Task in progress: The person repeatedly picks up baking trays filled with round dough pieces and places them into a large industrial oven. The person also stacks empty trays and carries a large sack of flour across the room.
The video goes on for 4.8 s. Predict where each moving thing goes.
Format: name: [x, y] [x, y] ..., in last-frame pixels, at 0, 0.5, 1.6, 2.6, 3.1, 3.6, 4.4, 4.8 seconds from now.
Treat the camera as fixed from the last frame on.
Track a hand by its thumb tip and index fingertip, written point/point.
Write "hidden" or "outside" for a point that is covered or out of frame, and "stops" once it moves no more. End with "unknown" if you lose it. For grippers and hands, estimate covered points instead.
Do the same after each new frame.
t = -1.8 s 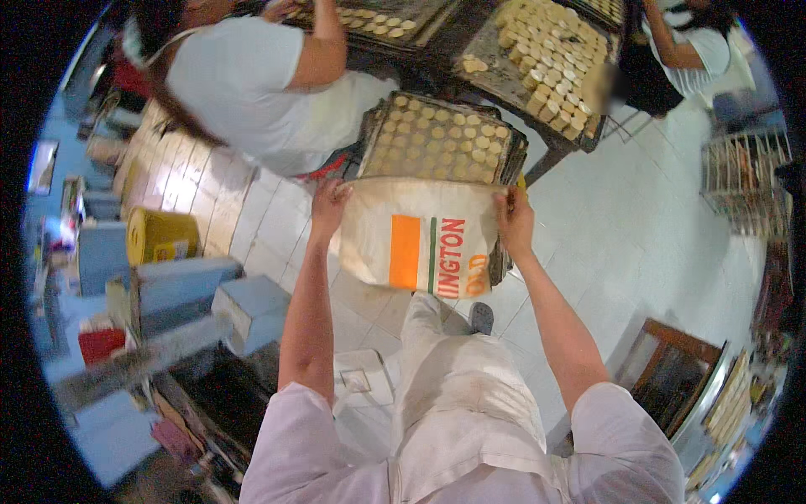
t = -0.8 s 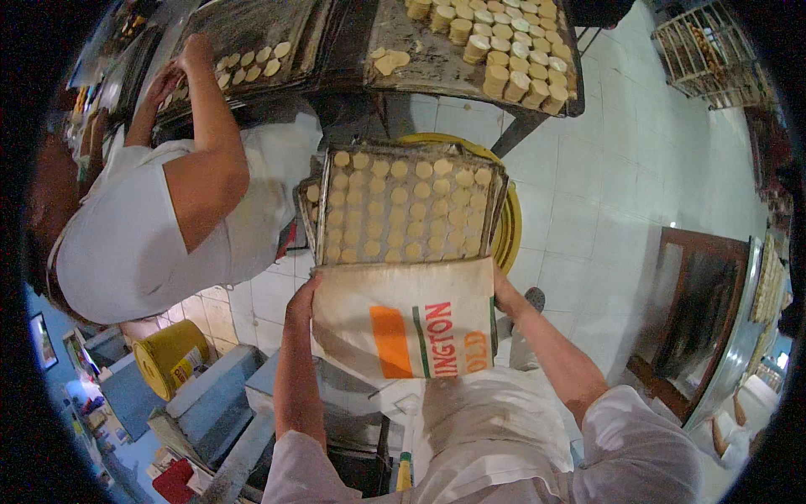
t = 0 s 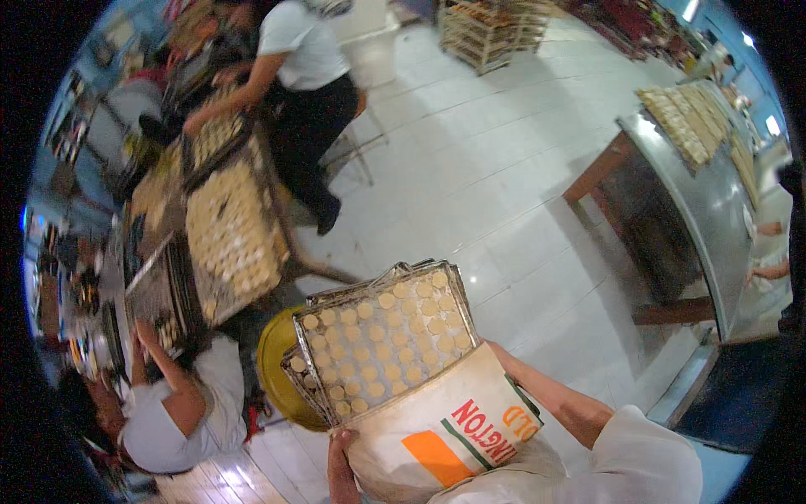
stack of baking trays with dough rounds: [405, 375] [549, 217] [596, 29] [629, 21] [621, 5] outside outside outside
printed cloth flour sack: [443, 426] [555, 290] [590, 41] [623, 23] [617, 8] outside outside outside
left hand: [342, 431]/[350, 422] [472, 231]/[475, 236] [568, 17]/[570, 26] [609, 5]/[610, 11] outside outside outside outside

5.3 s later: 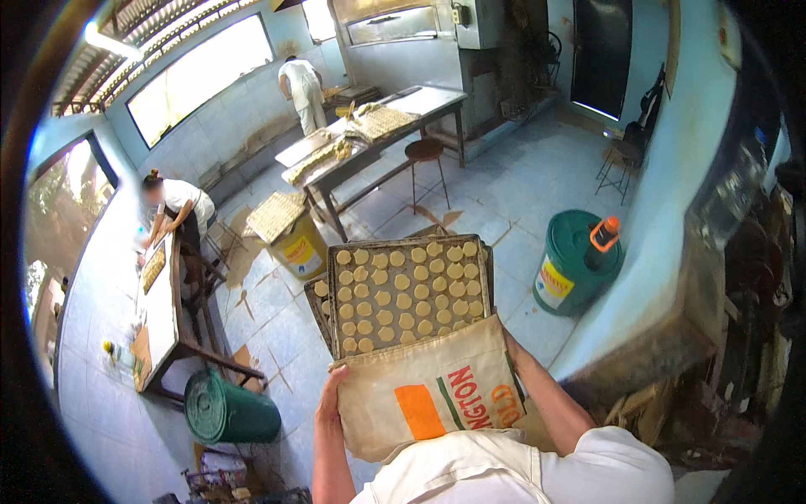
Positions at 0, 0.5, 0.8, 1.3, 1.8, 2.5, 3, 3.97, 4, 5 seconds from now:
stack of baking trays with dough rounds: [416, 338] [439, 184] [444, 139] [434, 140] [418, 133] [405, 117] [397, 108] stops
printed cloth flour sack: [431, 388] [447, 218] [444, 163] [434, 155] [424, 147] [422, 126] [414, 117] [412, 96] [411, 98] [468, 166]
left hand: [345, 369]/[361, 363] [393, 195]/[397, 203] [416, 144]/[420, 153] [416, 142]/[419, 149] [405, 137]/[408, 143] [396, 128]/[400, 135] [402, 126]/[406, 127] [416, 103]/[408, 100] [418, 104]/[412, 101] [468, 162]/[474, 166]

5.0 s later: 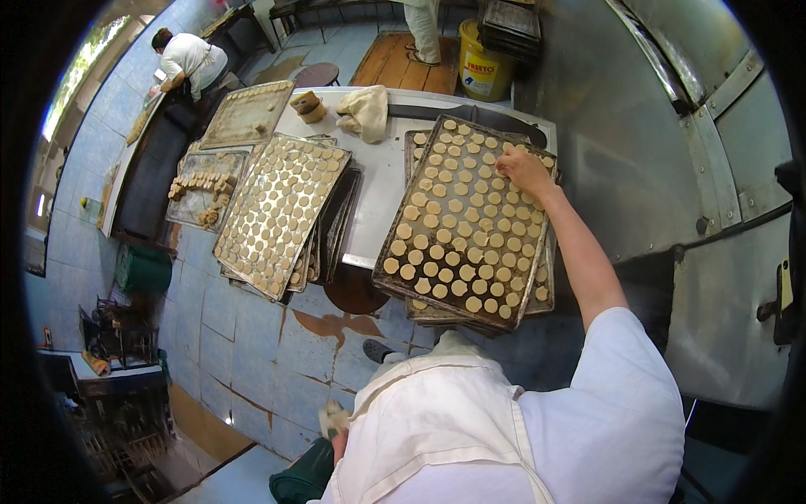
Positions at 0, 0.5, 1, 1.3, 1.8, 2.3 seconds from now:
printed cloth flour sack: [334, 420] [338, 404] [326, 407] [305, 406] [293, 395] [273, 429]
left hand: [349, 421]/[350, 426] [338, 408]/[343, 413] [330, 413]/[329, 419] [302, 410]/[307, 415] [282, 393]/[287, 398] [262, 427]/[269, 429]
right hand: [502, 171]/[499, 167] [507, 178]/[510, 174] [515, 286]/[515, 282] [514, 310]/[513, 300] [445, 283]/[450, 286] [196, 180]/[199, 176]

